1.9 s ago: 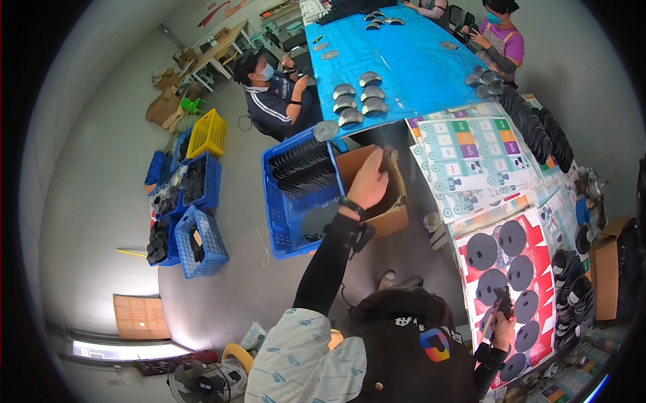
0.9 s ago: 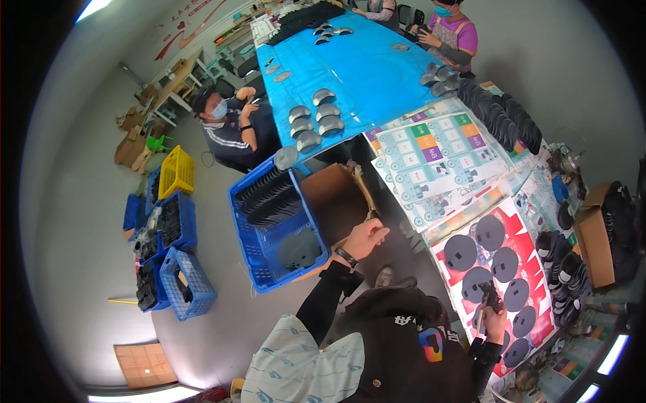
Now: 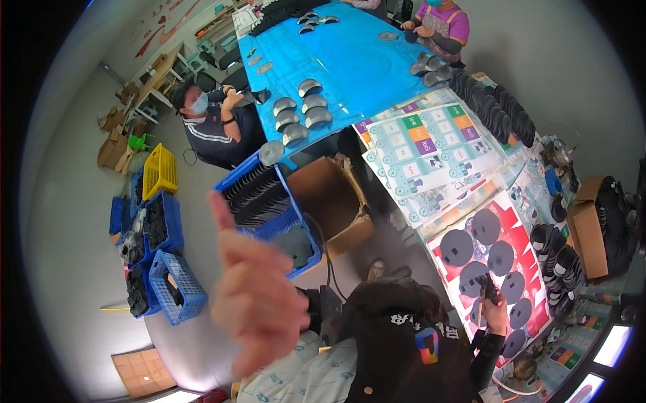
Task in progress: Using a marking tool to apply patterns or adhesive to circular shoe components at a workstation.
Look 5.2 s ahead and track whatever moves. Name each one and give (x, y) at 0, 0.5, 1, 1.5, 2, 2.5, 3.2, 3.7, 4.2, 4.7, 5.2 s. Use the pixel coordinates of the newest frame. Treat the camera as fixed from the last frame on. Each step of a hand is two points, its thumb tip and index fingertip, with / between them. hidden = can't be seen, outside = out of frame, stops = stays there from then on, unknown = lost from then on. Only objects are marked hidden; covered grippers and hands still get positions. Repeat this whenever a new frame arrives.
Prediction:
black spray gun with hoses: (490, 289) (487, 284) (484, 281) (474, 267) (477, 266) (474, 262) (467, 260) (475, 264) (466, 271) (483, 265) (498, 297)
left hand: (243, 344)/(290, 304) (331, 202)/(283, 163) (322, 291)/(322, 287) (332, 299)/(328, 305) (326, 301)/(325, 292) (330, 293)/(324, 301) (331, 292)/(327, 299) (334, 294)/(328, 298) (333, 292)/(330, 300) (349, 277)/(344, 278) (482, 219)/(478, 205)
right hand: (487, 299)/(485, 295) (484, 294)/(483, 288) (478, 289)/(481, 285) (474, 277)/(476, 272) (475, 272)/(476, 268) (474, 268)/(475, 264) (471, 269)/(472, 263) (474, 272)/(474, 270) (469, 276)/(469, 272) (482, 272)/(482, 268) (493, 306)/(493, 298)

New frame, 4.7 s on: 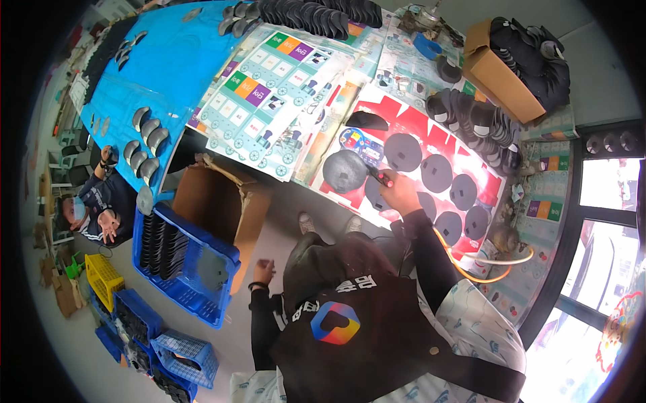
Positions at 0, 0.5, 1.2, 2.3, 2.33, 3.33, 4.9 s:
black spray gun with hoses: (378, 175) (420, 197) (426, 196) (419, 213) (417, 215) (417, 228) (416, 198)
left hand: (272, 258)/(270, 261) (358, 126)/(346, 114) (366, 113)/(361, 121) (288, 228)/(292, 226) (283, 235)/(287, 234) (260, 282)/(232, 266) (293, 305)/(295, 304)
right hand: (381, 183)/(381, 179) (420, 209)/(415, 200) (432, 211)/(424, 207) (427, 227)/(420, 220) (425, 230)/(418, 223) (418, 240)/(417, 237) (422, 207)/(417, 201)

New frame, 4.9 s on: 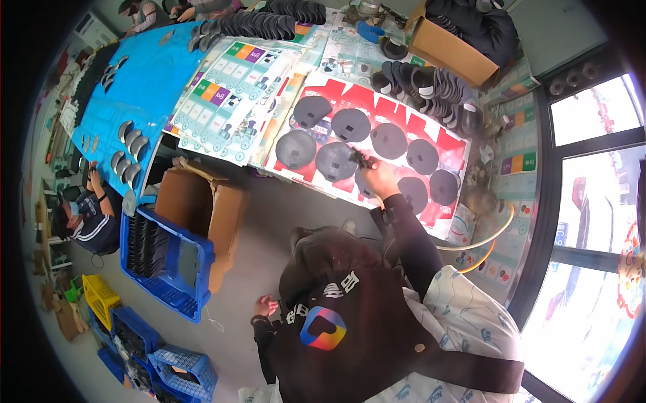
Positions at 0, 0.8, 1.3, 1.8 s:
black spray gun with hoses: (363, 161) (380, 140) (364, 127) (372, 130)
left hand: (268, 296)/(270, 295) (281, 303)/(282, 298) (255, 263)/(258, 262) (257, 248)/(259, 249)
right hand: (369, 168)/(366, 165) (378, 150)/(379, 144) (370, 132)/(371, 131) (374, 135)/(376, 136)

